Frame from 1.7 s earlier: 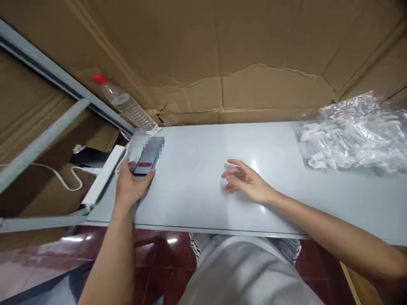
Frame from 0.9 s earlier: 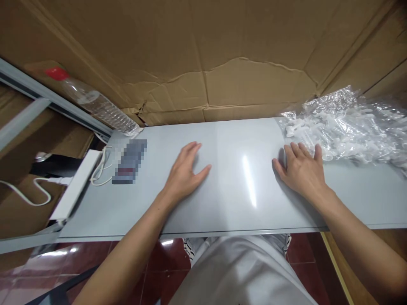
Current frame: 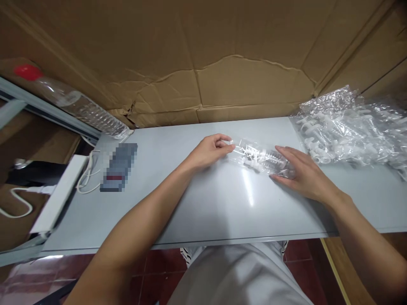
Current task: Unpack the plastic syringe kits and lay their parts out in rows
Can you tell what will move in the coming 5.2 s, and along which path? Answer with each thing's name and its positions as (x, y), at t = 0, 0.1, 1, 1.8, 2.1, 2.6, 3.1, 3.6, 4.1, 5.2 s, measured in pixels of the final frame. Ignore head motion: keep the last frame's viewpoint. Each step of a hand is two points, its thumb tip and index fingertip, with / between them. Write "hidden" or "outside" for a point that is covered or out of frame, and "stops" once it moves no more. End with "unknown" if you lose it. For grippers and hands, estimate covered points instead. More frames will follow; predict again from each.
clear plastic kit bag: (259, 158) (256, 158) (252, 161) (268, 157) (272, 150) (264, 151) (296, 163) stops
white syringe plunger: (243, 151) (243, 153) (241, 160) (233, 137) (222, 125) (189, 138) (197, 131) (192, 135) (197, 144) (205, 155)
clear graduated syringe barrel: (272, 159) (271, 157) (264, 156) (265, 144) (254, 135) (230, 143) (238, 137) (232, 140) (223, 145) (227, 155)
left hand: (236, 146)/(231, 142) (230, 153)/(231, 147) (240, 166)/(241, 157) (211, 128)/(208, 137) (200, 111)/(195, 122) (163, 123)/(164, 132) (177, 120)/(177, 130) (169, 122)/(172, 131) (213, 153)/(202, 128) (222, 161)/(219, 153)
right hand: (275, 174)/(276, 148) (277, 170)/(277, 144) (272, 167)/(268, 142) (292, 168)/(292, 149) (296, 167)/(306, 151) (246, 172)/(279, 124) (239, 146)/(247, 130) (233, 152)/(231, 122) (226, 154)/(223, 149) (227, 157)/(226, 156)

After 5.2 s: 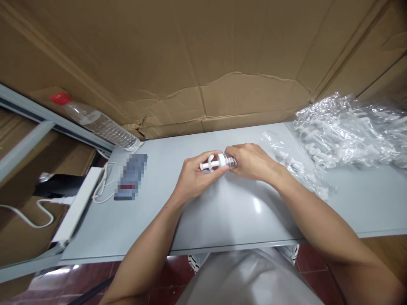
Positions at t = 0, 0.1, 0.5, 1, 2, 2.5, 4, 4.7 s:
white syringe plunger: (212, 163) (211, 162) (191, 156) (158, 159) (162, 162) stops
clear graduated syringe barrel: (231, 161) (230, 161) (232, 153) (232, 152) (229, 154) (215, 149) (214, 155) (213, 154)
left hand: (228, 167)/(224, 160) (226, 164)/(222, 161) (195, 161)/(191, 147) (165, 163)/(154, 156) (191, 161)/(173, 143) (212, 153)/(205, 141) (202, 147)/(207, 157) (204, 155)/(204, 149)
right hand: (232, 163)/(231, 162) (232, 162)/(229, 160) (242, 157)/(238, 155) (231, 160)/(235, 156) (225, 165)/(225, 148) (237, 139)/(245, 163) (232, 146)/(237, 159) (233, 144)/(235, 160)

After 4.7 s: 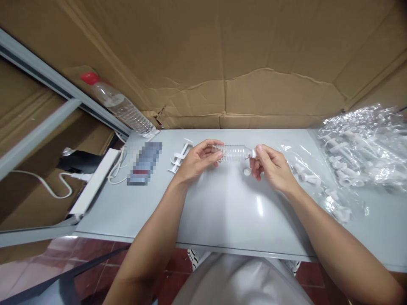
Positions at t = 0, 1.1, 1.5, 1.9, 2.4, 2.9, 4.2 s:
clear graduated syringe barrel: (232, 153) (175, 138) (180, 133) (184, 130) (187, 133) (187, 132) hidden
round white cap: (247, 172) hidden hidden hidden hidden hidden (199, 132)
white syringe tip: (254, 153) (244, 162) (244, 161) (245, 162) (245, 164) (244, 166) (210, 136)
left hand: (223, 153)/(222, 146) (188, 143)/(180, 143) unknown
right hand: (255, 146)/(253, 162) (240, 165)/(240, 163) (240, 166)/(240, 165) (242, 167)/(240, 165) (243, 169)/(238, 166) (243, 171)/(241, 167) (213, 138)/(209, 137)

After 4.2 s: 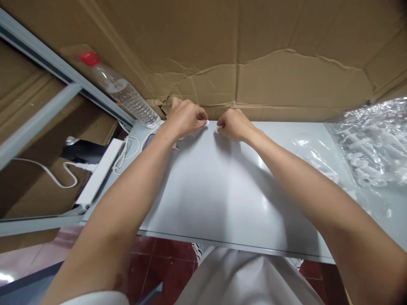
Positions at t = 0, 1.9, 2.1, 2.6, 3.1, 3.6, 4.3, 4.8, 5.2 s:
clear plastic kit bag: (324, 168) (324, 168) (304, 174) (275, 165) (273, 163) (261, 164) (268, 160) (279, 159) (279, 160)
white syringe tip: (219, 126) hidden (203, 130) stops
small white nozzle: hidden hidden hidden hidden hidden (210, 131) (205, 136) stops
left hand: (205, 122)/(205, 122) (247, 133)/(245, 133) (280, 155)/(275, 150) (258, 165)/(260, 161) (263, 163)/(264, 163) (208, 131)/(208, 134) (228, 157)/(225, 160) (252, 157)/(249, 156) (251, 164)/(247, 154)
right hand: (221, 130)/(217, 128) (347, 199)/(366, 174) (322, 195)/(318, 176) (285, 176)/(282, 154) (275, 174)/(272, 154) (276, 173)/(272, 155) (295, 164)/(297, 144) (310, 160)/(312, 149) (313, 159)/(317, 149)

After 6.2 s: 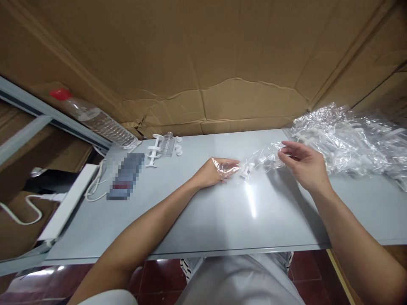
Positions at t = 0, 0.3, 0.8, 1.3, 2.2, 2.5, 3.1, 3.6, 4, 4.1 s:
clear plastic kit bag: (253, 163) (256, 158) (255, 160) (252, 164) (246, 169) (249, 169) (250, 167) (251, 168) (245, 171) (245, 171)
small white nozzle: hidden hidden (234, 165) (198, 169) (176, 157) stops
small white nozzle: hidden hidden hidden hidden hidden hidden hidden (216, 179) (169, 162) (169, 162)
left hand: (242, 171)/(240, 165) (233, 170)/(234, 164) (234, 170)/(233, 165) (200, 173)/(200, 170) (213, 176)/(216, 178) (224, 172)/(219, 162) unknown
right hand: (278, 154)/(280, 146) (286, 140)/(292, 129) (283, 149)/(286, 142) (285, 153)/(292, 140) (251, 166)/(248, 163) (251, 166)/(248, 164) (250, 167)/(245, 166) stops

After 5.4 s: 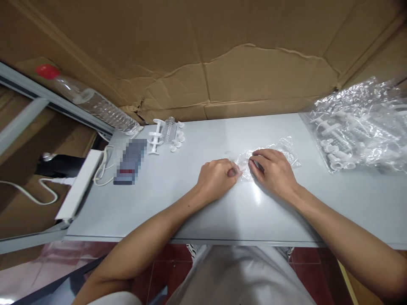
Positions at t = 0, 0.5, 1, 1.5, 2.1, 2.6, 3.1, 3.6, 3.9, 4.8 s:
clear plastic kit bag: (258, 159) (258, 158) (256, 158) (256, 159) (257, 160) (253, 161) (257, 161) (255, 166) (258, 167) (257, 150)
small white nozzle: (238, 169) (233, 167) (185, 145) stops
small white nozzle: hidden hidden hidden hidden (200, 157) (183, 152) (181, 150) stops
left hand: (239, 173)/(237, 175) (230, 172)/(233, 166) (184, 144)/(185, 143) (231, 173)/(236, 175) (204, 163)/(202, 158) (184, 154)/(183, 152) (182, 151)/(183, 148) (206, 163)/(209, 162) (244, 175)/(249, 174) (235, 168)/(235, 154)
right hand: (254, 161)/(250, 162) (254, 162)/(251, 162) (256, 162)/(252, 162) (254, 162)/(252, 161) (258, 160)/(253, 158) (263, 157)/(259, 153) (290, 142)/(288, 138) (286, 150)/(286, 150) (278, 151)/(276, 151) (283, 120)/(287, 115)

